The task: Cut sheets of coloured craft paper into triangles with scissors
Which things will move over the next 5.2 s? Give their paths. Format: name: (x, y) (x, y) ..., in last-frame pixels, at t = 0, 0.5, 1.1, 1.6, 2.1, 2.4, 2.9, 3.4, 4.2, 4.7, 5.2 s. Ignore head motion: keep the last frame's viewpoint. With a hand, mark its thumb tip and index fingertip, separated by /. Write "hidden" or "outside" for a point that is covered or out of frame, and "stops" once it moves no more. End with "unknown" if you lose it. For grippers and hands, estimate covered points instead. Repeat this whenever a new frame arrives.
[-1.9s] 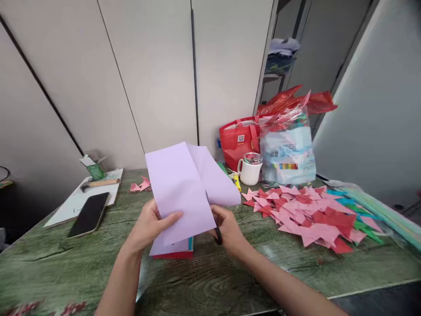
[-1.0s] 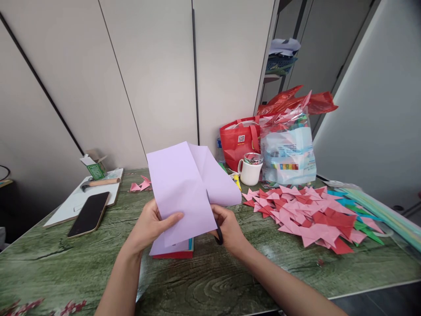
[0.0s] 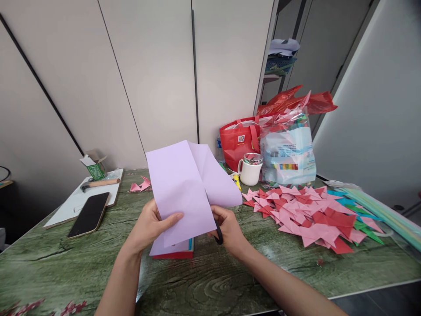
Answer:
left hand: (181, 214)/(178, 200) (181, 214)/(179, 200) (182, 213)/(179, 200) (181, 214)/(178, 199) (185, 218)/(183, 202) (186, 217)/(184, 202) (186, 217)/(183, 200) (185, 217)/(183, 199) (176, 205)/(178, 192) (182, 202)/(180, 198) (182, 203)/(179, 196)
right hand: (204, 230)/(203, 221) (205, 229)/(203, 222) (207, 230)/(202, 221) (202, 230)/(200, 220) (199, 225)/(200, 208) (199, 225)/(200, 209) (200, 225)/(201, 211) (200, 225)/(201, 213) (200, 225)/(201, 216) (199, 225)/(200, 216) (200, 225)/(202, 218)

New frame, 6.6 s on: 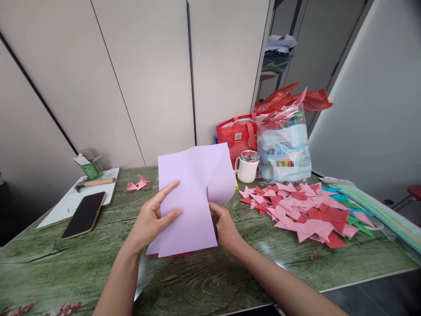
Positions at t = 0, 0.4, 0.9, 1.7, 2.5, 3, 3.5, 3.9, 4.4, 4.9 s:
right hand: (195, 225)/(194, 210) (195, 224)/(195, 213) (195, 225)/(195, 213) (196, 225)/(195, 214) (195, 224)/(197, 217) (195, 222)/(201, 219) (196, 223)/(197, 214) (196, 222)/(200, 216) (197, 223)/(204, 218) (196, 222)/(200, 216)

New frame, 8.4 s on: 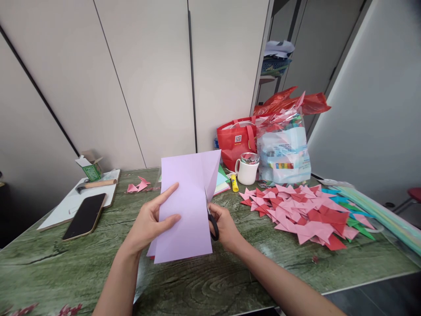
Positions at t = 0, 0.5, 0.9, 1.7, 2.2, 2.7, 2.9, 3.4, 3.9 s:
right hand: (197, 221)/(203, 220) (197, 221)/(204, 219) (196, 221)/(204, 219) (198, 222)/(199, 211) (198, 220)/(203, 214) stops

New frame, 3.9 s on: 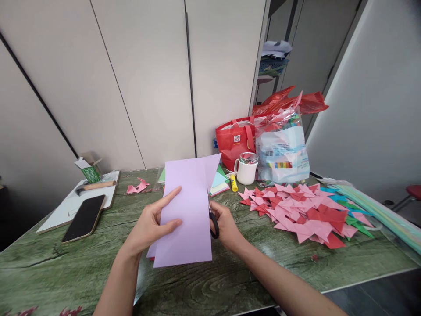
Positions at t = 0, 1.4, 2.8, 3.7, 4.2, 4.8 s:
lilac paper sheet: (187, 209) (186, 209) (195, 207) (157, 166) (169, 178) (170, 180)
black-handled scissors: (211, 215) (212, 215) (213, 212) (216, 207) (205, 218) (196, 225)
left hand: (181, 219)/(178, 189) (181, 219)/(178, 189) (175, 199)/(165, 175) (141, 154)/(138, 154) (171, 187)/(169, 186) (182, 191)/(179, 183)
right hand: (196, 221)/(204, 217) (197, 219)/(204, 217) (200, 217)/(204, 209) (204, 206)/(206, 200) (192, 226)/(192, 213) (184, 238)/(184, 223)

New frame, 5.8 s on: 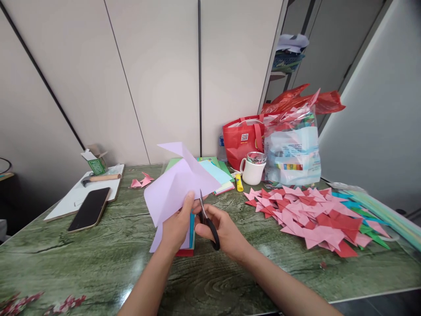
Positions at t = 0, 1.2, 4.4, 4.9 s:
left hand: (191, 193)/(194, 196) (191, 194)/(196, 205) unknown

